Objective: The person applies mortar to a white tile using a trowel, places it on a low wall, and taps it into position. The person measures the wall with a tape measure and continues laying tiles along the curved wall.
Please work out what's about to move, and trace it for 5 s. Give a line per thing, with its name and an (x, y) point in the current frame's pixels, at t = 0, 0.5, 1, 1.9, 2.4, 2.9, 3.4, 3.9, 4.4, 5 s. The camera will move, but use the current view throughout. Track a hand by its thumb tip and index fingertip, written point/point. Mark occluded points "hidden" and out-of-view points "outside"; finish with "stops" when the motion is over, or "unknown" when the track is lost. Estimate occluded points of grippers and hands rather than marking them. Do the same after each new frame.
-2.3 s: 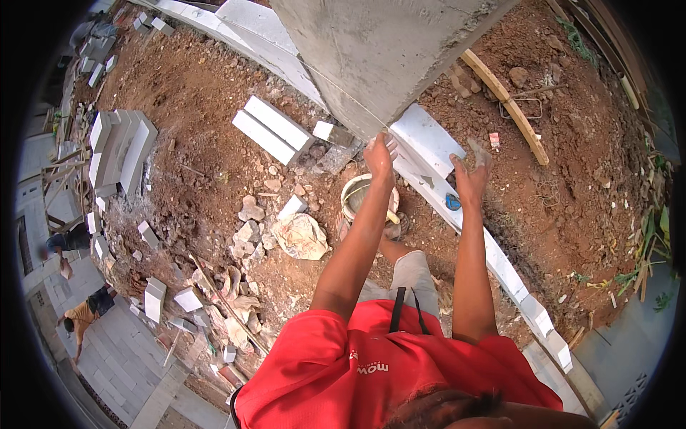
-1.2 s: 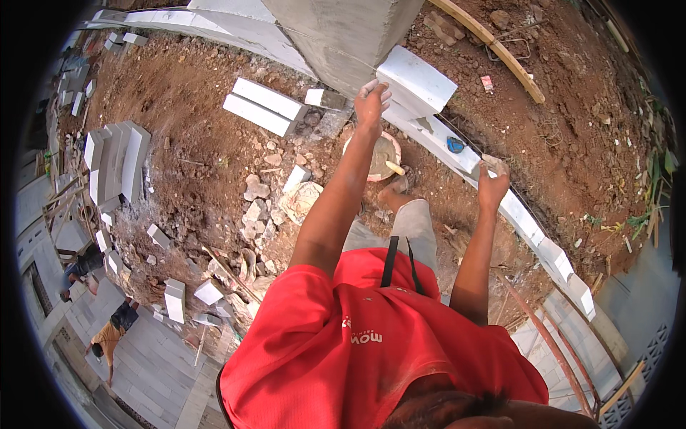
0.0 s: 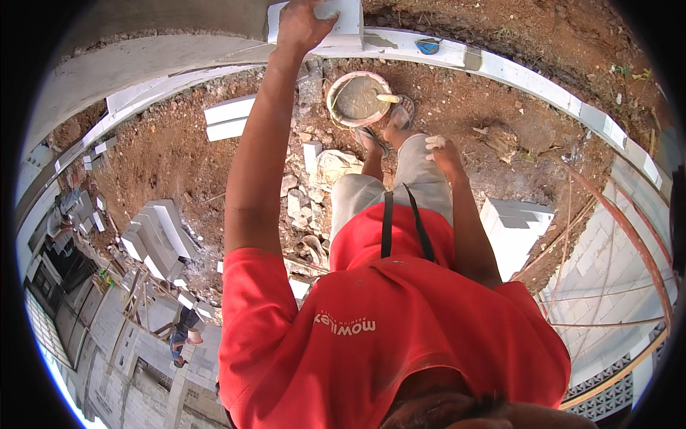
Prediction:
metal hammer with dark grip: (194, 238) (194, 238) (194, 238) (194, 238) (194, 238) (194, 238) (197, 242) (197, 248) (177, 189) (279, 154)
left hand: (333, 16)/outside (305, 110)/(302, 109) (324, 243)/(323, 243) (294, 209)/(297, 207) (257, 225)/(262, 227) (196, 231)/(197, 236) (195, 229)/(190, 232) (196, 246)/(192, 245) (184, 204)/(180, 197) (219, 180)/(227, 170)
right hand: (432, 146)/(426, 139) (435, 120)/(439, 124) (356, 96)/(360, 98) (255, 90)/(261, 92) (247, 115)/(253, 115) (244, 173)/(247, 175) (263, 189)/(268, 191) (250, 201)/(258, 199) (198, 173)/(212, 179) (279, 138)/(277, 139)

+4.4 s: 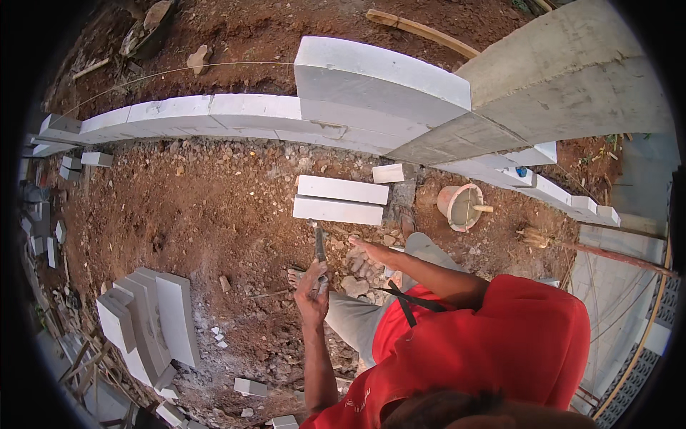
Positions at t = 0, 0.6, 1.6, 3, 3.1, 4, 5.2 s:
metal hammer with dark grip: (319, 253) (469, 238) (540, 205) (548, 190) (546, 189) (526, 199) (529, 185)
left hand: (325, 280)/(323, 267) (473, 243)/(482, 233) (541, 140)/(535, 129) (541, 143)/(533, 131) (542, 143)/(533, 132) (532, 131)/(521, 127) (514, 147)/(503, 139)
right hand: (351, 242)/(348, 257) (457, 224)/(455, 225) (530, 202)/(516, 208) (539, 185)/(520, 192) (536, 184)/(516, 193) (511, 198)/(506, 200) (516, 184)/(507, 190)

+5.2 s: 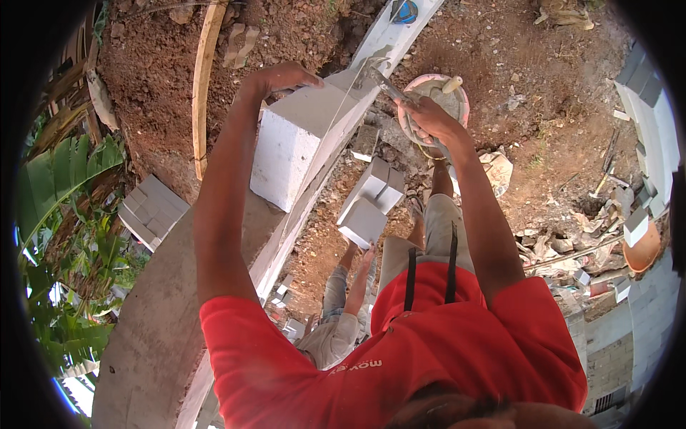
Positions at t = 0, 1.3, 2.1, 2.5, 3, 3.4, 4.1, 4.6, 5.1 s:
metal hammer with dark grip: (401, 99) (406, 90) (417, 124) (420, 130) (425, 134) (499, 160) (454, 196) (460, 203) (449, 211)
left hand: (320, 84)/(312, 86) (322, 83)/(314, 87) (274, 57)/(266, 61) (284, 99)/(272, 100) (286, 95)/(269, 92) (321, 166)/(303, 164) (384, 283)/(385, 281) (377, 278)/(377, 278) (277, 264)/(250, 267)
right hand: (400, 92)/(409, 105) (405, 83)/(414, 102) (412, 124)/(418, 119) (410, 125)/(415, 124) (418, 131)/(421, 133) (495, 164)/(495, 165) (448, 200)/(454, 198) (452, 203)/(462, 201) (442, 216)/(451, 208)

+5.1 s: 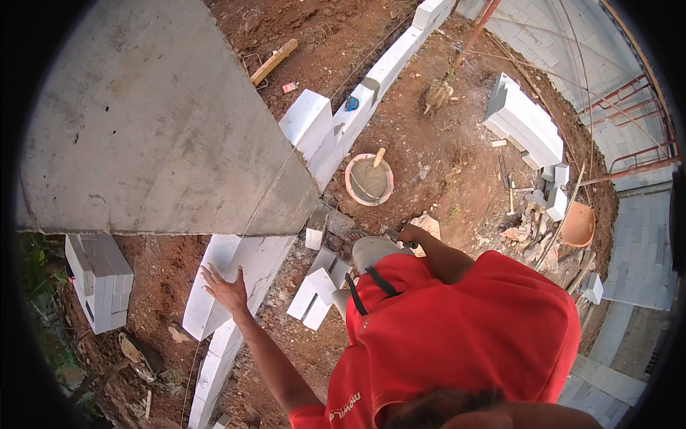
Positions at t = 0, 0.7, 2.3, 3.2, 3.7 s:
metal hammer with dark grip: (399, 237) (410, 263) hidden (440, 237) (495, 157)
left hand: (238, 270)/(208, 262) (240, 254)/(224, 250) (331, 307)/(326, 303) (363, 174)/(358, 175) (420, 116)/(418, 118)
right hand: (395, 240)/(400, 238) (408, 267)/(416, 272) (436, 280)/(439, 286) (440, 242)/(441, 246) (497, 158)/(495, 164)

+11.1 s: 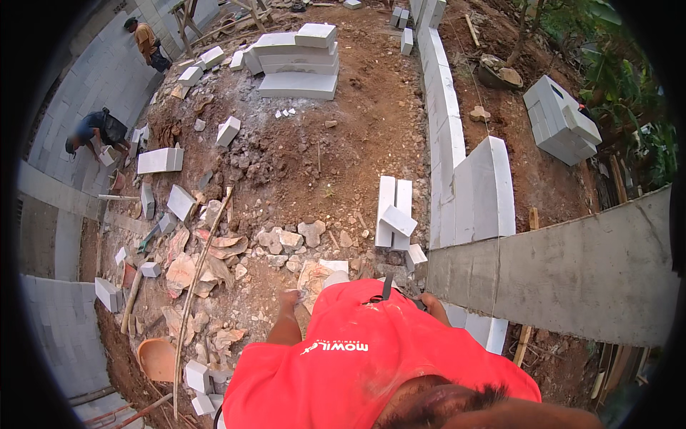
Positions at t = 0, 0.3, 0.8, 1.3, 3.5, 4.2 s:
metal hammer with dark grip: (418, 302) (416, 273) (403, 265) (396, 212) hidden (375, 47)
left hand: (300, 289)/(299, 289) (316, 236)/(313, 231) (290, 252)/(290, 253) (303, 124)/(304, 123) (358, 72)/(357, 75) (393, 101)/(398, 104)
right hand: (413, 296)/(411, 299) (414, 270)/(416, 274) (396, 267)/(394, 270) (390, 215)/(390, 220) (424, 53)/(429, 57) (373, 49)/(377, 50)

